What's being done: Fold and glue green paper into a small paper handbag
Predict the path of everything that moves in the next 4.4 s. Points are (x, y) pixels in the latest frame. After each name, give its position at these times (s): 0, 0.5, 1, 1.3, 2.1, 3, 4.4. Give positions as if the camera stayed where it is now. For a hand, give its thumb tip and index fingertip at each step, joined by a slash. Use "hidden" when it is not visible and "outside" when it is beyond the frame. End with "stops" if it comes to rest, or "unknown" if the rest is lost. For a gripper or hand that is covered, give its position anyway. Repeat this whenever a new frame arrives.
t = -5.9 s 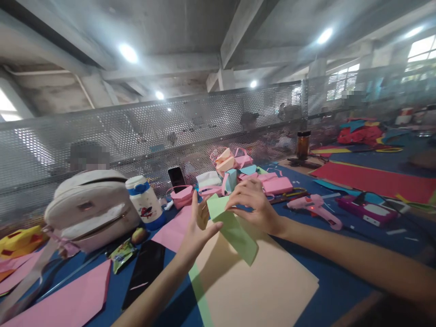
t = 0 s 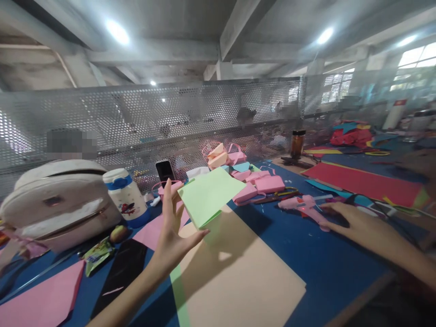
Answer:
light green folded paper: (211, 203) (218, 204) stops
pink hot glue gun: (305, 207) (304, 212) (278, 219) (274, 225) (263, 225) (263, 225) (279, 216)
left hand: (210, 227)/(172, 180) (219, 241)/(177, 188) (219, 241)/(177, 190) (218, 239)/(176, 188) (219, 241)/(176, 190) stops
right hand: (321, 219)/(320, 214) (299, 225)/(291, 226) (275, 239)/(266, 235) (272, 245)/(262, 237) (264, 241)/(260, 244) (266, 239)/(273, 249) (282, 229)/(291, 246)

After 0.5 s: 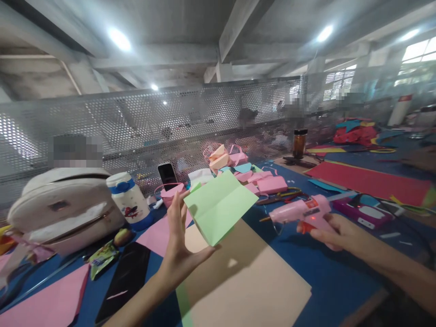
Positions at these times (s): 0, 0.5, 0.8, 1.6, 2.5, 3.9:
pink hot glue gun: (307, 213) (280, 221) (276, 228) (265, 228) (265, 228) (281, 218)
right hand: (302, 226)/(294, 227) (278, 241)/(269, 237) (275, 248)/(265, 239) (266, 243)/(262, 246) (268, 242)/(276, 252) (284, 231)/(294, 249)

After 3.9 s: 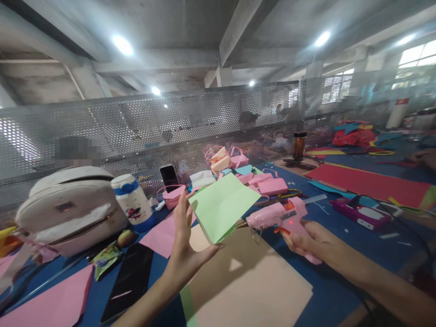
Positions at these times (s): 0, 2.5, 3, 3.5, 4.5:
light green folded paper: (223, 208) (211, 206) hidden hidden (217, 217)
pink hot glue gun: (282, 217) (296, 198) (306, 215) (307, 216) (311, 218)
left hand: (223, 242)/(184, 195) (214, 228)/(177, 187) unknown
right hand: (286, 230)/(295, 248) (296, 212)/(300, 218) (308, 218)/(305, 220) (293, 232)/(272, 218) (239, 209)/(234, 214)

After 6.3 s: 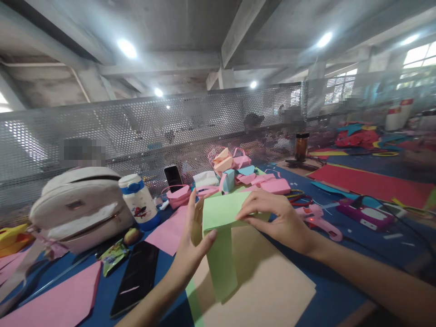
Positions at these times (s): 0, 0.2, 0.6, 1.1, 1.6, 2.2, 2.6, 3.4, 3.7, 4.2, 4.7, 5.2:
light green folded paper: (223, 229) (223, 229) (222, 231) (225, 230) (225, 235) (224, 237) (223, 237) (230, 263) (235, 278) (227, 268) (219, 262) (222, 261)
left hand: (215, 226)/(195, 190) (214, 225)/(195, 190) (212, 223)/(195, 190) (221, 227)/(197, 191) (220, 230)/(218, 224) (218, 229)/(219, 228) (222, 233)/(216, 206) (206, 247)/(207, 196) (210, 267)/(214, 205) (209, 255)/(201, 249) (209, 241)/(215, 237) (215, 251)/(217, 259)
right hand: (243, 215)/(239, 221) (242, 216)/(238, 221) (241, 216)/(237, 221) (238, 218)/(236, 222) (239, 215)/(235, 220) (237, 219)/(235, 224) (237, 218)/(235, 223) (212, 252)/(212, 253) (209, 270)/(210, 273) (218, 245)/(209, 237) (220, 274)/(222, 268) (224, 271)/(219, 265)

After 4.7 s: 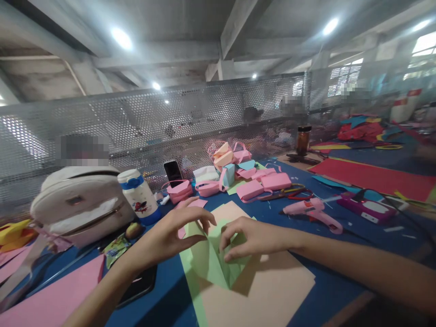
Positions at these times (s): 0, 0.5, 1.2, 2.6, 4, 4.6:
light green folded paper: (219, 256) (222, 255) (222, 255) (221, 229) (237, 211) (239, 210)
left hand: (209, 236)/(215, 231) (215, 245)/(217, 253) (216, 246)/(220, 252) (217, 224)/(225, 218) (223, 227)/(224, 228) (221, 227)/(223, 232)
right hand: (220, 268)/(222, 261) (224, 265)/(219, 259) (222, 266)/(218, 262) (222, 253)/(220, 244) (230, 227)/(225, 221) (231, 225)/(228, 220)

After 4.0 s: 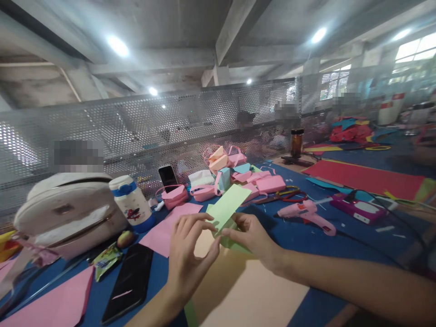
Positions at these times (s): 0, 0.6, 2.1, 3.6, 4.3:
light green folded paper: (229, 216) (231, 215) (228, 224) (233, 233) (237, 238)
left hand: (214, 233)/(216, 234) (212, 234)/(214, 238) (214, 231)/(219, 231) (216, 231)/(224, 227) (216, 233)/(225, 230)

